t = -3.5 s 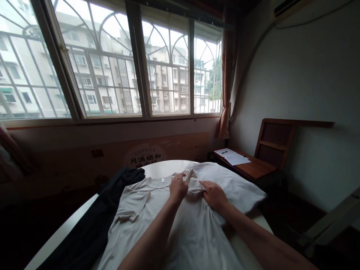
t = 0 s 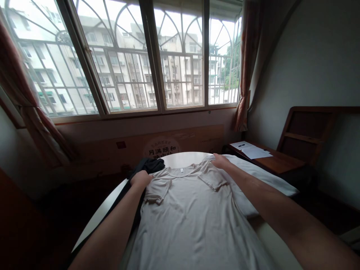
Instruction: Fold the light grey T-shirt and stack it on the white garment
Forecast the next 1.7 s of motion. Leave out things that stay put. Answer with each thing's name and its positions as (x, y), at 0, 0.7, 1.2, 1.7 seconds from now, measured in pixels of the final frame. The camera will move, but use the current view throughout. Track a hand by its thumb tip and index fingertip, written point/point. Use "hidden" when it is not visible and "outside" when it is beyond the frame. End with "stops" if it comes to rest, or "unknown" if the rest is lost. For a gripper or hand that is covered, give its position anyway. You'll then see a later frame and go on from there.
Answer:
light grey T-shirt: (188, 216) (186, 210) (182, 208) (184, 238)
left hand: (152, 177)/(147, 179) (145, 166)/(145, 166) (149, 170)/(150, 166) (139, 186)/(132, 189)
right hand: (212, 162)/(212, 158) (207, 160)/(203, 154) (202, 156)/(198, 150) (247, 200)/(236, 190)

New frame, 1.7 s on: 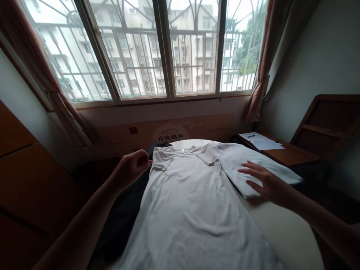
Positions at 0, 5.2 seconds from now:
light grey T-shirt: (188, 204) (195, 187)
left hand: (152, 162)/(146, 164) (200, 142)/(197, 142)

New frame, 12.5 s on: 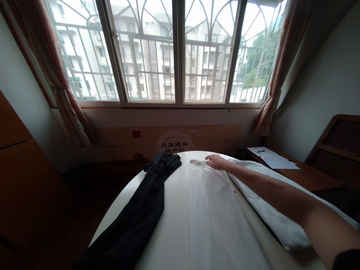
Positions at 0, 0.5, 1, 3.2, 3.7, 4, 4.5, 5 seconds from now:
light grey T-shirt: (217, 214) (219, 226) (219, 226) hidden outside outside outside outside
right hand: (206, 163)/(204, 160) (201, 164)/(201, 159) (273, 216)/(256, 187) unknown

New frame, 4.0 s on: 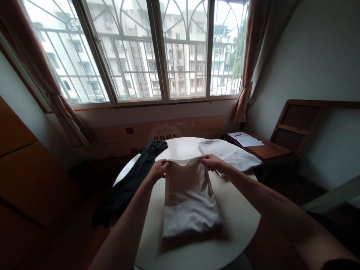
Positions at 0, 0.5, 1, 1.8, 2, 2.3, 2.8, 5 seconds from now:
light grey T-shirt: (190, 199) (189, 198) (191, 194) (191, 194) (191, 194) (191, 194) (191, 194) (198, 228)
left hand: (171, 162)/(171, 166) (172, 171)/(174, 167) (184, 217)/(188, 198) (209, 238)/(218, 215) (210, 244)/(221, 218) (213, 249)/(224, 224) (191, 229)/(196, 216) outside
right hand: (200, 160)/(201, 165) (193, 170)/(191, 163) (199, 194)/(195, 183) (176, 168)/(172, 163) (173, 171)/(169, 163) (169, 181)/(164, 176) (186, 183)/(181, 170) outside

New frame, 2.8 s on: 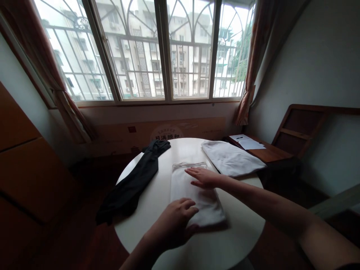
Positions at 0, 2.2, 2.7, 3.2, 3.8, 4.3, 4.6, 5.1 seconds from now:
light grey T-shirt: (195, 195) (202, 228) (218, 217) (238, 204) (227, 122) (226, 151) (228, 155) (227, 157)
left hand: (197, 229)/(202, 216) outside unknown
right hand: (191, 182)/(185, 170) outside unknown

